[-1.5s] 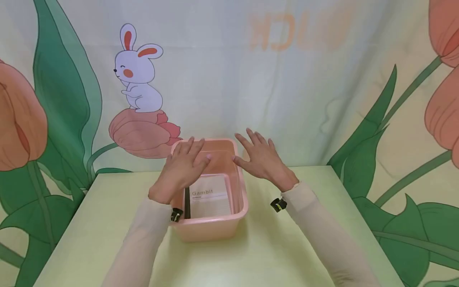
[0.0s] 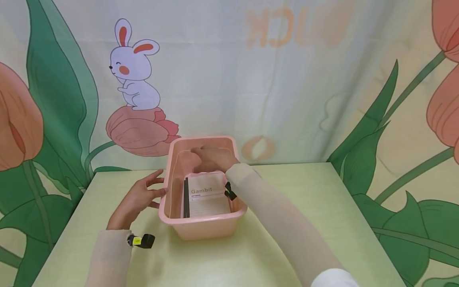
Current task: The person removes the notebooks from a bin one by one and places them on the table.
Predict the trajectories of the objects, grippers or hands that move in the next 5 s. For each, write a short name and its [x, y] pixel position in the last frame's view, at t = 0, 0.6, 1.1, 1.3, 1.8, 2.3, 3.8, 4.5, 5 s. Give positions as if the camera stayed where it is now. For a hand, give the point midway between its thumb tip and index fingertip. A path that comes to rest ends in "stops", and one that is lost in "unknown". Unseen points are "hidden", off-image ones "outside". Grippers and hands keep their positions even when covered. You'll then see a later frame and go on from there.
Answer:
gray Gambit notebook: [207, 199] [207, 199] [202, 202] [201, 201] [203, 201] [201, 201] [221, 157] [279, 177] [270, 188]
right hand: [191, 160] [188, 177] [193, 181] [194, 181] [193, 183] [181, 179] [201, 128] [255, 149] [246, 160]

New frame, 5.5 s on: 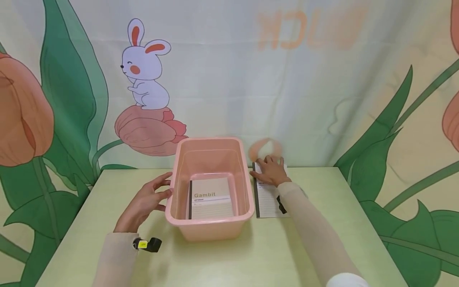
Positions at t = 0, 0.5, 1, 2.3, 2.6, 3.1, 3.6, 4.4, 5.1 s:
right hand: [246, 164] [249, 154] [245, 146] [200, 163] [196, 169] [198, 181] [197, 184] [199, 183] [189, 175]

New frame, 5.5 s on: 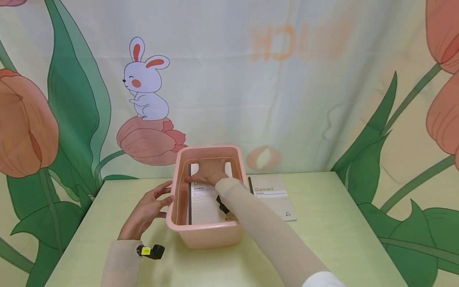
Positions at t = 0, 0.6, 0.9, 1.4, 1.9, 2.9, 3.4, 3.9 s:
gray Gambit notebook: [210, 196] [206, 184] [210, 167] [242, 150] [291, 172] [311, 188] [306, 190] [302, 195]
right hand: [189, 166] [183, 154] [188, 142] [227, 129] [274, 152] [284, 166] [278, 167] [278, 161]

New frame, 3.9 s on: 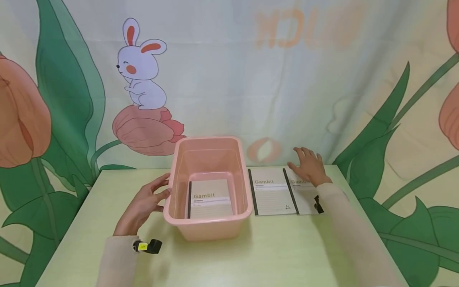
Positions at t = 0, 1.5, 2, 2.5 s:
right hand: [279, 154] [226, 140] [202, 147] [193, 156]

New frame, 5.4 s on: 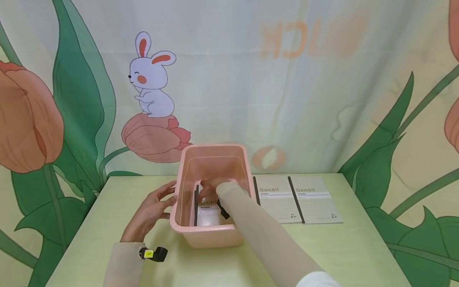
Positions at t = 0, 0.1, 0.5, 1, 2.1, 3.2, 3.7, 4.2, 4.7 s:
gray Gambit notebook: hidden hidden [210, 208] [212, 204] [210, 166] [284, 180] [292, 231] [290, 245] [290, 250]

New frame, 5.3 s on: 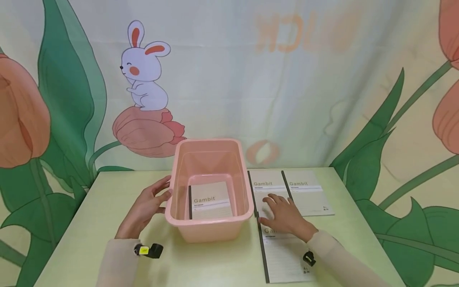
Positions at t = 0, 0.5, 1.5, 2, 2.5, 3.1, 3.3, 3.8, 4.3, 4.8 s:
right hand: [253, 201] [252, 173] [208, 145] [191, 151] [195, 169] [187, 181] [191, 184] [195, 187] [195, 187] [190, 184]

